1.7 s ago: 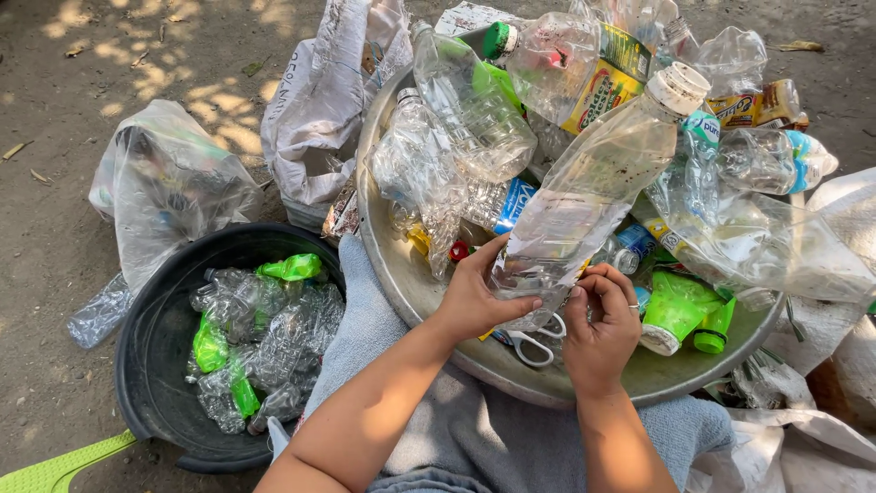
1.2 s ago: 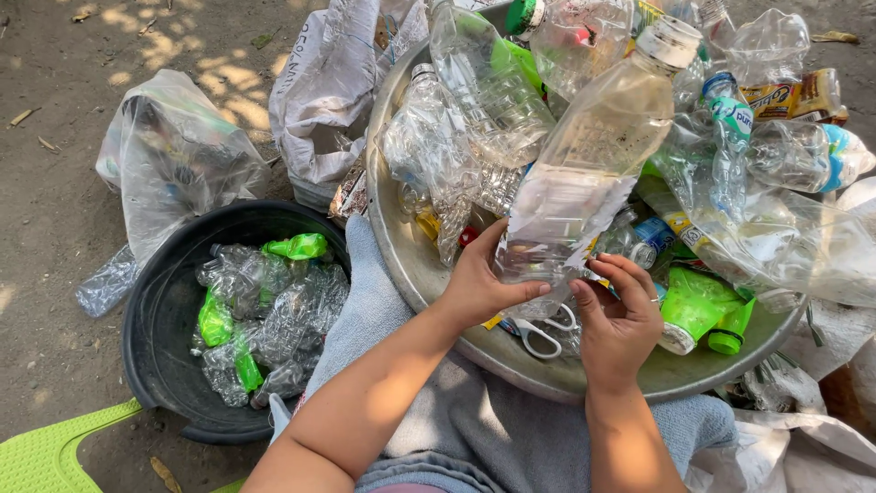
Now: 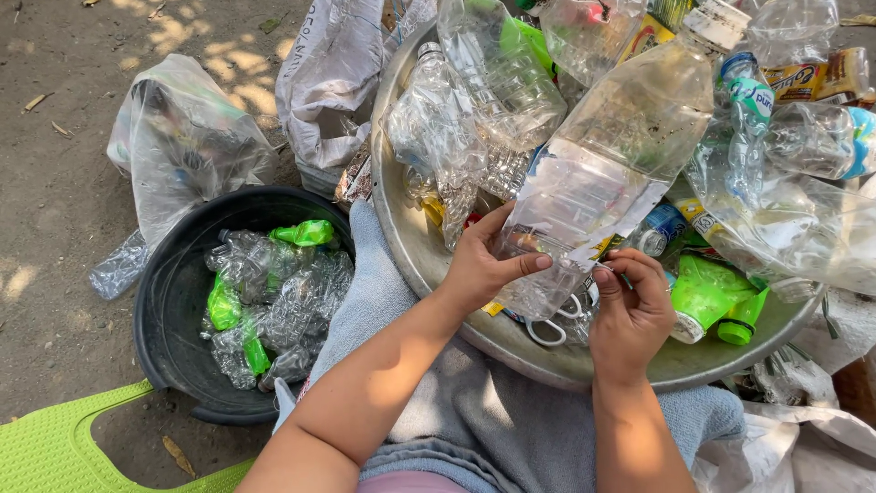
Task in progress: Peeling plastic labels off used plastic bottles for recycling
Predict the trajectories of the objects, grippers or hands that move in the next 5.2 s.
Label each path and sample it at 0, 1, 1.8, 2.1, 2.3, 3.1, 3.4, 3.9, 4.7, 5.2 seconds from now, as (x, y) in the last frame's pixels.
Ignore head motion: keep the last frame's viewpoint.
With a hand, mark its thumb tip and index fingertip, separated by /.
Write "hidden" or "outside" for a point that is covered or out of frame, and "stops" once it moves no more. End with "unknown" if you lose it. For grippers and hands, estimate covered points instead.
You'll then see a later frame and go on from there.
large clear plastic bottle with white cap and torn label: (612, 162) (528, 127) (600, 170) (604, 166) (610, 168) (609, 170) (626, 168) (603, 165) (618, 166) (591, 156)
left hand: (553, 263)/(530, 200) (507, 218)/(498, 196) (568, 271)/(541, 205) (567, 274)/(550, 206) (569, 274)/(553, 206) (562, 277)/(550, 208) (561, 278)/(555, 218) (553, 273)/(539, 208) (558, 279)/(553, 212) (553, 268)/(530, 199)
right hand: (598, 267)/(606, 265) (622, 260)/(594, 269) (576, 263)/(602, 247) (576, 258)/(597, 248) (586, 254)/(598, 251) (580, 259)/(583, 263) (582, 257)/(585, 262) (582, 255)/(585, 257) (575, 248)/(578, 254) (577, 253)/(585, 245)

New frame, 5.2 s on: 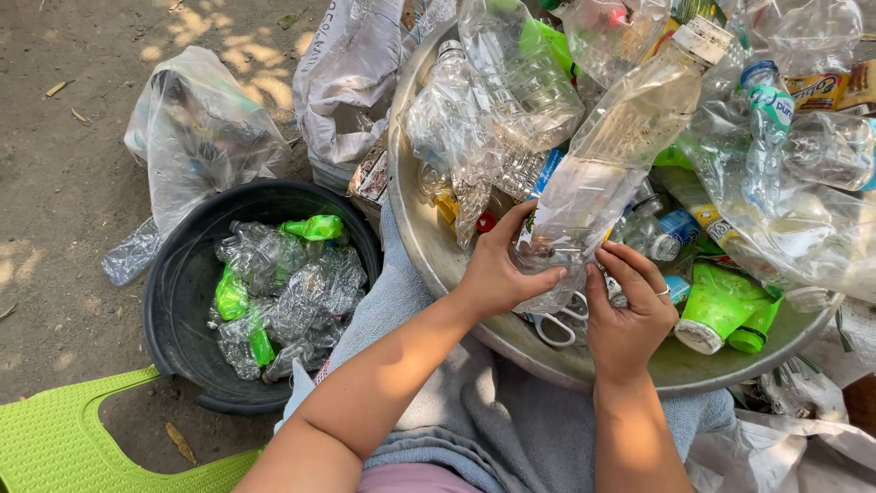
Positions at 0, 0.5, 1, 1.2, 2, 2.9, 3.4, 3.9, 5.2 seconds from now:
large clear plastic bottle with white cap and torn label: (612, 162) (627, 168) (614, 167) (607, 165) (567, 185) (559, 180) (589, 200) (593, 193) (586, 204)
left hand: (567, 274)/(547, 203) (572, 279)/(560, 207) (564, 279)/(548, 209) (565, 278)/(548, 209) (563, 284)/(551, 226) (565, 271)/(550, 224) (577, 291)/(570, 246) (572, 278)/(558, 216) (555, 254)/(543, 210)
right hand: (591, 260)/(601, 252) (596, 260)/(595, 257) (617, 264)/(615, 262) (597, 264)/(613, 248) (602, 262)/(609, 264) (596, 268)/(612, 254) (624, 266)/(629, 250) (600, 265)/(615, 247) (578, 269)/(587, 250)

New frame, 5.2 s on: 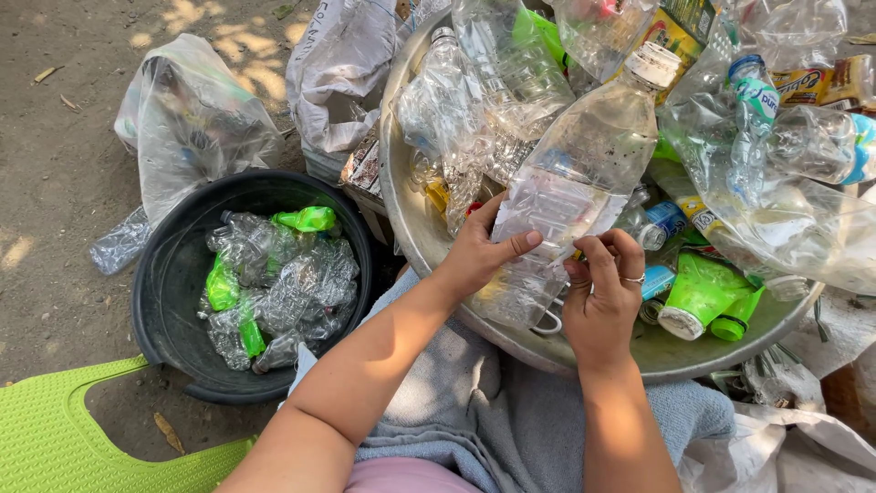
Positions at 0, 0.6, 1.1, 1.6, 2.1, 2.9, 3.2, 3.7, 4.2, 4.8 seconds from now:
large clear plastic bottle with white cap and torn label: (575, 189) (569, 190) (573, 191) (574, 191) (574, 191) (593, 188) (604, 184) (583, 191) (574, 187) (585, 201)
left hand: (544, 239)/(533, 196) (540, 233)/(528, 197) (543, 237)/(534, 196) (546, 240)/(534, 197) (545, 238)/(537, 201) (550, 250)/(535, 191) (545, 237)/(536, 179) (535, 236)/(525, 184) (531, 227)/(520, 179) (537, 235)/(528, 182)
right hand: (567, 253)/(576, 234) (569, 256)/(596, 240) (572, 251)/(584, 238) (572, 250)/(588, 230) (571, 251)/(590, 241) (584, 242)/(588, 238) (579, 235)/(578, 233) (577, 249)/(572, 245) (594, 242)/(588, 236) (578, 248)/(568, 249)

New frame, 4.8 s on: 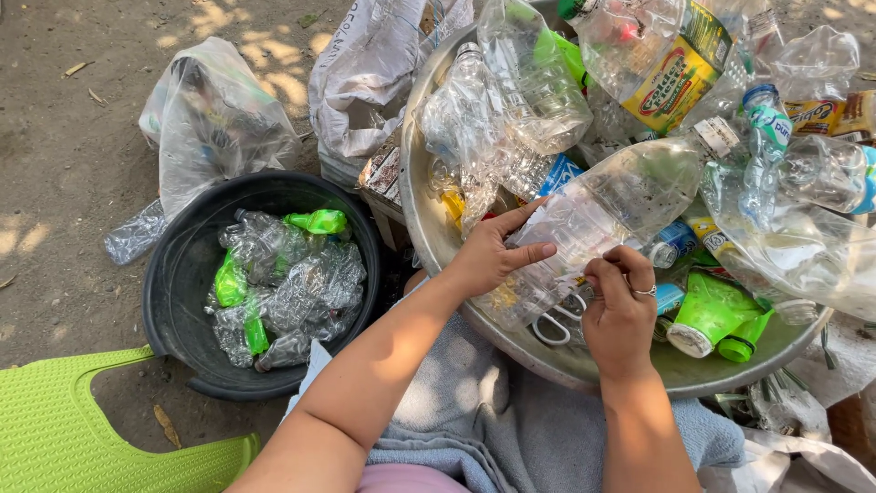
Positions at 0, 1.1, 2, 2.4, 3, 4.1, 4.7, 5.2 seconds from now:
large clear plastic bottle with white cap and torn label: (605, 222) (635, 216) (604, 184) (599, 175) (605, 183) (592, 187) (595, 175) (611, 197)
left hand: (556, 252)/(549, 201) (564, 269)/(556, 214) (553, 252)/(541, 208) (546, 248)/(528, 200) (555, 251)/(534, 203) (535, 228)/(532, 201) (572, 288)/(524, 168) (563, 298)/(537, 178)
right hand: (596, 267)/(586, 267) (596, 266)/(597, 273) (617, 273)/(623, 269) (609, 279)/(610, 269) (592, 253)/(607, 259) (612, 273)/(603, 274) (610, 276)/(596, 277) (580, 271)/(580, 284)

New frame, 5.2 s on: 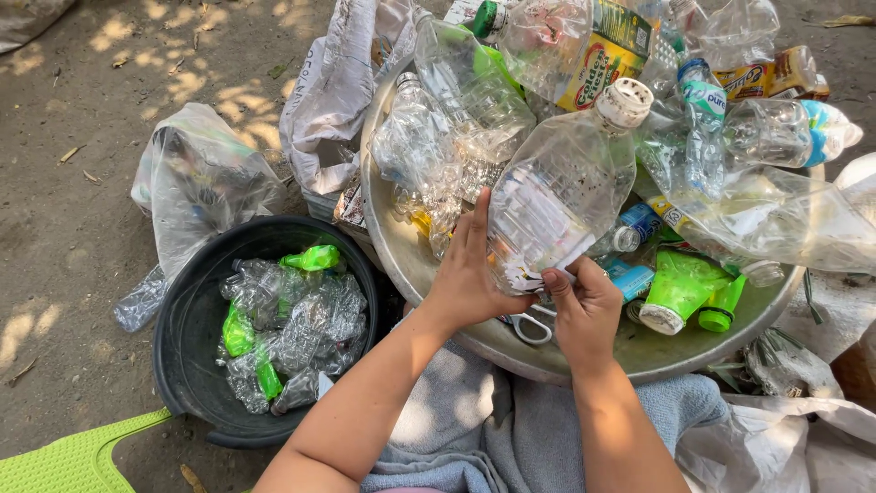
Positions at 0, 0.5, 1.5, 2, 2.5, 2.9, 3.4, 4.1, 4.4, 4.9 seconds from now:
large clear plastic bottle with white cap and torn label: (561, 192) (558, 187) (560, 184) (507, 174) (535, 166) (572, 188) (575, 198) (563, 194) stops
small white strip of label: (561, 274) (562, 275) (563, 269) (580, 264) hidden hidden hidden hidden hidden hidden
left hand: (536, 298)/(486, 186) (535, 304)/(486, 186) (527, 321)/(521, 203) (502, 283)/(497, 199) (531, 284)/(479, 183) (539, 306)/(515, 201) (530, 309)/(533, 211) (531, 302)/(528, 208) (527, 295)/(528, 211) (525, 294)/(525, 208)
right hand: (546, 269)/(551, 282) (560, 274)/(554, 278) (577, 270)/(574, 286) (599, 263)/(601, 274) (587, 256)/(562, 259) (566, 264)/(573, 262) (568, 265)/(573, 268) (570, 264)/(577, 260) (576, 260)/(583, 257) (581, 263)/(582, 260)

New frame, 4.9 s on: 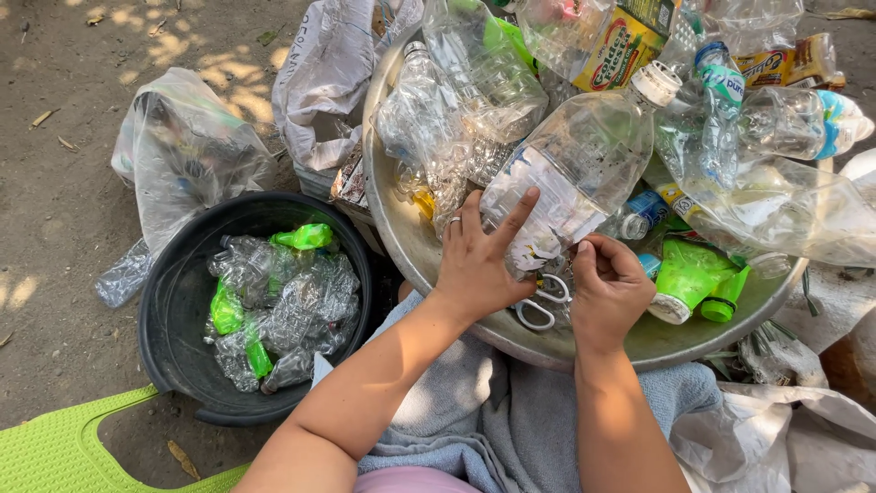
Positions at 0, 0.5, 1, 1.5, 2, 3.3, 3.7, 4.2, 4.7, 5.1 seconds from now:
large clear plastic bottle with white cap and torn label: (572, 175) (573, 176) (568, 171) (568, 172) (560, 172) (574, 178) (580, 180) (594, 187) (582, 174) (575, 181)

